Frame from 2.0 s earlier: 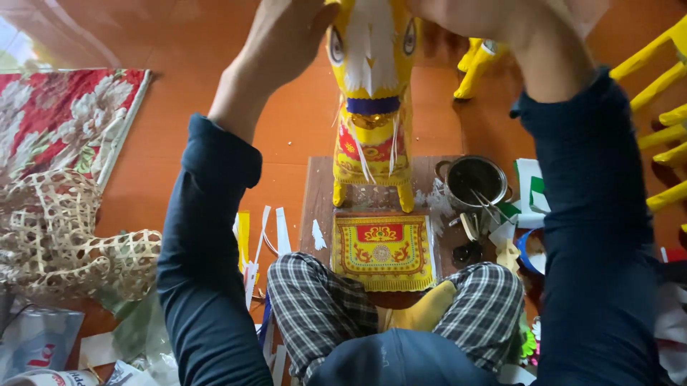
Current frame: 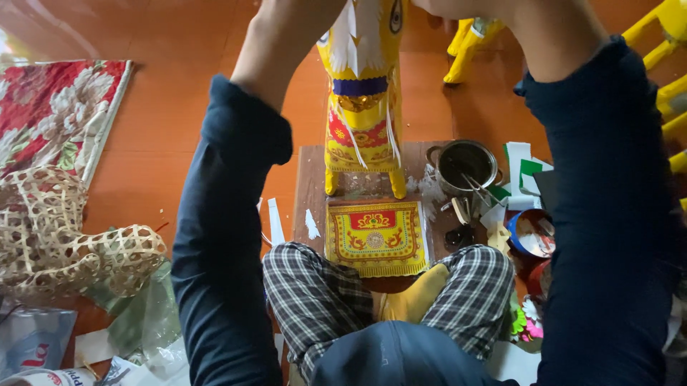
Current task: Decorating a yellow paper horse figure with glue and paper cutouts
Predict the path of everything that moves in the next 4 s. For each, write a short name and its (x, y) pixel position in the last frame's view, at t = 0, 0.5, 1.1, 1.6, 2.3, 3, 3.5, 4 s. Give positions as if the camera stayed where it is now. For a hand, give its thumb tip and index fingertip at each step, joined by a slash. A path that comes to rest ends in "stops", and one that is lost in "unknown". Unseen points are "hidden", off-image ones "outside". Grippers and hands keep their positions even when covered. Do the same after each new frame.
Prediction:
green paper flower: hidden hidden hidden (533, 289) (506, 289) (507, 280) hidden hidden
green paper flower: (518, 322) (518, 322) (518, 322) (518, 322) (501, 291) (506, 281) hidden hidden

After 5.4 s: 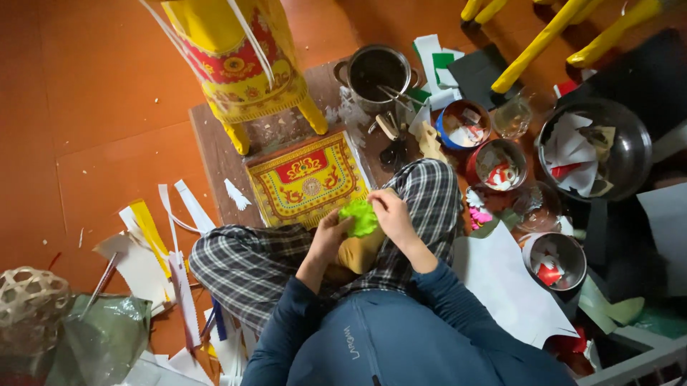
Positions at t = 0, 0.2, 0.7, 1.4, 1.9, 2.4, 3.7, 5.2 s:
green paper flower: (361, 217) (337, 215) (352, 194) (369, 130) (356, 126) (337, 186) (317, 189) (318, 191)
green paper flower: (357, 220) (336, 222) (331, 218) (381, 162) (375, 163) stops
thin glue applicator stick: (395, 98) (395, 98) (395, 98) (395, 98) (395, 98) (395, 98) (361, 95) (326, 193)
left hand: (353, 217)/(352, 209) (336, 218)/(337, 213) (331, 229)/(330, 215) (369, 172)/(367, 163) (341, 198)/(345, 194) (330, 185)/(331, 180) (307, 186)/(309, 184) (302, 194)/(309, 190)
right hand: (374, 201)/(367, 196) (342, 220)/(344, 211) (355, 193)/(352, 191) (356, 183)/(353, 184) (359, 148)/(360, 140) (338, 169)/(341, 173) (376, 123)/(374, 116) (360, 213)/(350, 205)

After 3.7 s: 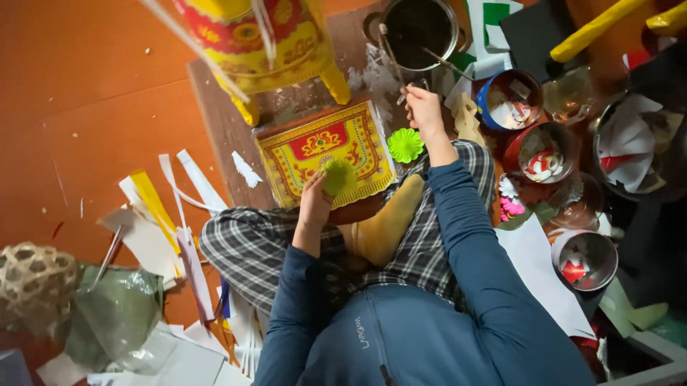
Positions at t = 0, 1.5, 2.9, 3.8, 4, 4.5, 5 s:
green paper flower: (337, 177) (337, 173) (334, 179) (328, 193) (329, 197) (333, 192) (334, 191)
thin glue applicator stick: (394, 61) (353, 187) (425, 61) (430, 72) stops
left hand: (327, 171)/(328, 167) (319, 174)/(327, 170) (328, 186)/(330, 174) (315, 188)/(324, 182) stops
right hand: (409, 96)/(406, 85) (386, 211)/(376, 201) (430, 93)/(440, 88) (523, 187)/(523, 185) (507, 186)/(508, 183) (526, 191)/(522, 187) (506, 197)/(510, 191)

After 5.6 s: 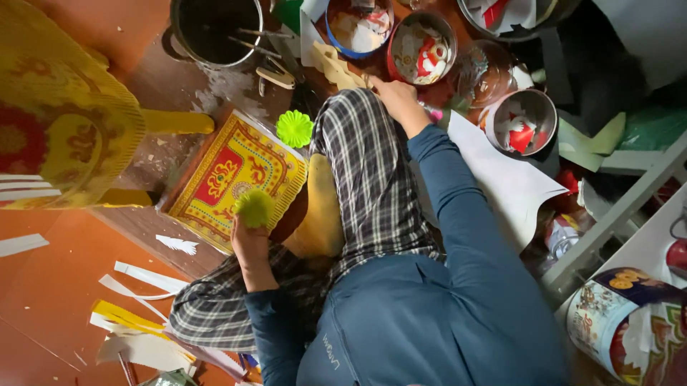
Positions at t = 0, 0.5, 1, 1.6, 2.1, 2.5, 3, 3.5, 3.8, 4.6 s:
green paper flower: (254, 208) (255, 201) (275, 193) (280, 182) (266, 197) (270, 195) (269, 196) (269, 197) (272, 199) (268, 195)
small pale gold paper flower: hidden (400, 78) (357, 112) (263, 227) (251, 206) (267, 191) stops
left hand: (237, 208)/(239, 203) (237, 203)/(240, 196) (258, 197)/(263, 190) (251, 197)/(268, 183) (247, 196)/(271, 181) (266, 199)/(269, 187) (269, 200)/(267, 191) (271, 199)/(270, 193) (276, 194)/(276, 191) (275, 193)/(272, 189)
right hand: (374, 93)/(371, 83) (399, 82)/(399, 78) (360, 115)/(360, 109) (266, 226)/(265, 224) (253, 207)/(253, 213) (260, 204)/(248, 176) (265, 202)/(258, 184) (264, 193)/(262, 181) (264, 202)/(254, 182) (257, 183)/(266, 172)

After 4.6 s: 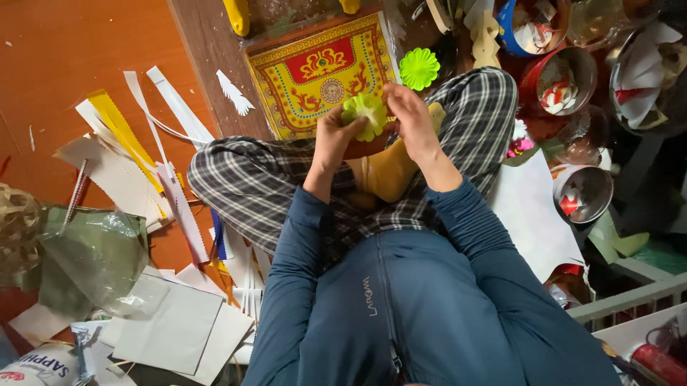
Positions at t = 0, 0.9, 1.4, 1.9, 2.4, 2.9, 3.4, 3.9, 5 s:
green paper flower: (364, 116) (356, 110) (354, 97) (340, 104) (338, 104) (339, 99) (323, 87) (328, 89) (344, 40)
thin glue applicator stick: hidden outside outside outside outside outside (371, 91) (360, 112) outside
small pale gold paper flower: (365, 112) (357, 104) (354, 94) (341, 97) hidden hidden hidden hidden hidden
left hand: (366, 118)/(361, 113) (363, 119)/(349, 94) (344, 111)/(338, 97) (335, 101)/(330, 88) (331, 99)/(335, 94) (328, 95)/(331, 91) (307, 89)/(311, 83) (308, 93)/(316, 87) (312, 46)/(328, 26)
right hand: (381, 97)/(380, 93) (358, 118)/(357, 92) (367, 99)/(370, 103) (369, 82)/(370, 78) outside (428, 7)/outside (406, 121)/(402, 114) (396, 139)/(390, 134) outside

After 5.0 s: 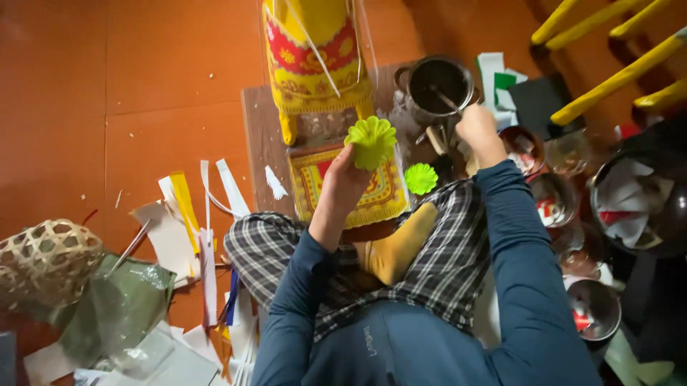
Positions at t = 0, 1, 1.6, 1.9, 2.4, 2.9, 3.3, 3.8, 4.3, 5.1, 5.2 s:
green paper flower: (371, 142) outside outside outside outside outside outside outside outside hidden hidden
left hand: (349, 143)/(361, 133) (370, 80)/outside outside outside outside outside outside outside outside outside (221, 42)/(220, 23)
right hand: (465, 120)/(464, 117) outside outside outside outside outside outside outside outside outside (389, 23)/(387, 13)

